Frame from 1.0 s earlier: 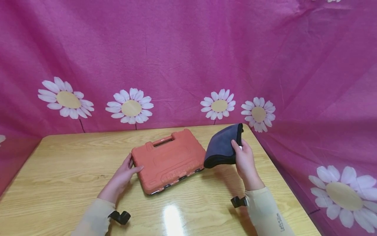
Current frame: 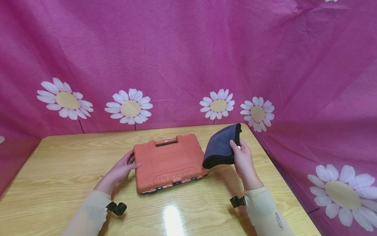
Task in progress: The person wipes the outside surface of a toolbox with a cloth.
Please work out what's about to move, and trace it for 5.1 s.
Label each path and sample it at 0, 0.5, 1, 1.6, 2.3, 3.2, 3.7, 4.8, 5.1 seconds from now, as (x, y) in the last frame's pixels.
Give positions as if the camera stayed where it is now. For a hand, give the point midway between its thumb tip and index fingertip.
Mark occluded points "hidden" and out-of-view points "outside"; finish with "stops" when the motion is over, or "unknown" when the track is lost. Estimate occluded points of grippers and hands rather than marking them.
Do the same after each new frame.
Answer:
left hand: (142, 154) (141, 152) (140, 152) (142, 159) (141, 157) (150, 146) (168, 140) stops

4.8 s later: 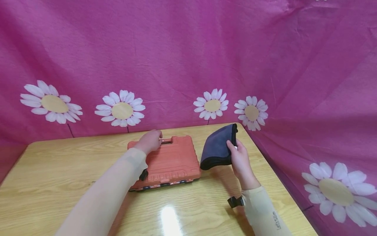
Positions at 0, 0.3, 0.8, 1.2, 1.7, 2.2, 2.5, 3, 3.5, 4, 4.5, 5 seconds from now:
orange and black toolbox: (164, 163) (164, 163) (164, 163) (164, 163) (164, 163) (164, 163) (163, 162) (162, 158) (161, 153) (159, 145) (158, 143) (160, 147)
left hand: (166, 139) (164, 140) (161, 143) (161, 143) (161, 143) (162, 142) (161, 140) (161, 132) (161, 127) (161, 123) (162, 128) (167, 141)

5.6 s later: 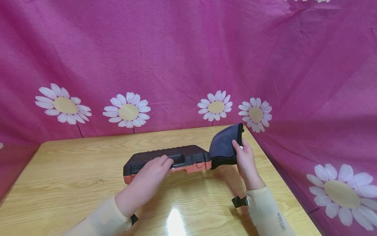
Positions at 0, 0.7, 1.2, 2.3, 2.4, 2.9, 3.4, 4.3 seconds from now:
orange and black toolbox: (168, 162) (168, 167) (169, 171) stops
folded blue-grey cloth: (226, 146) (226, 145) (225, 146) (223, 147) (222, 147) (219, 146) (191, 146) (161, 144)
left hand: (174, 167) (174, 183) (176, 188) (158, 163) (148, 157) (137, 159) stops
right hand: (233, 137) (235, 136) (234, 136) (231, 137) (230, 137) (225, 137) (193, 138) (153, 150)

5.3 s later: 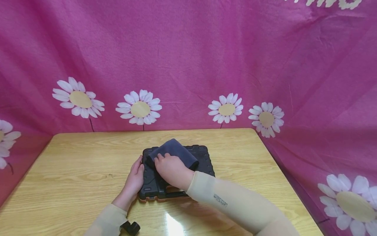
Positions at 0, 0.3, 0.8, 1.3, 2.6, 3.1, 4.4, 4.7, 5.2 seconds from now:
folded blue-grey cloth: (173, 153) (174, 159) (173, 172) (173, 181) (175, 151) (175, 143) (181, 164) (182, 169) (184, 174)
right hand: (163, 163) (165, 170) (163, 184) (162, 195) (167, 158) (171, 148) (174, 175) (177, 180) (178, 184)

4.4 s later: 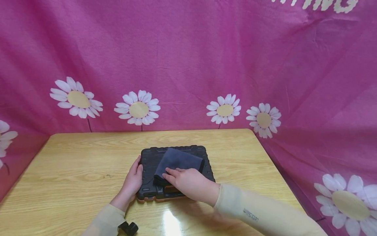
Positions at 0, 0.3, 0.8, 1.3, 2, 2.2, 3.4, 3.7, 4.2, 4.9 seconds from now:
folded blue-grey cloth: (179, 165) (180, 170) (183, 174) (182, 172) (184, 158) (187, 152) (190, 146) (191, 151) (194, 161) (198, 174)
right hand: (173, 175) (175, 181) (176, 185) (174, 181) (177, 165) (179, 159) (182, 152) (185, 159) (189, 171) (194, 185)

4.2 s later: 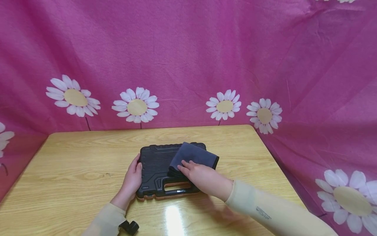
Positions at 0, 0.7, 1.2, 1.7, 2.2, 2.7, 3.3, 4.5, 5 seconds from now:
folded blue-grey cloth: (193, 159) (198, 172) (200, 179) (199, 172) (200, 156) (197, 142) (197, 140) (212, 167) (212, 174)
right hand: (188, 168) (193, 183) (195, 191) (194, 181) (196, 162) (196, 146) (198, 144) (206, 177) (209, 187)

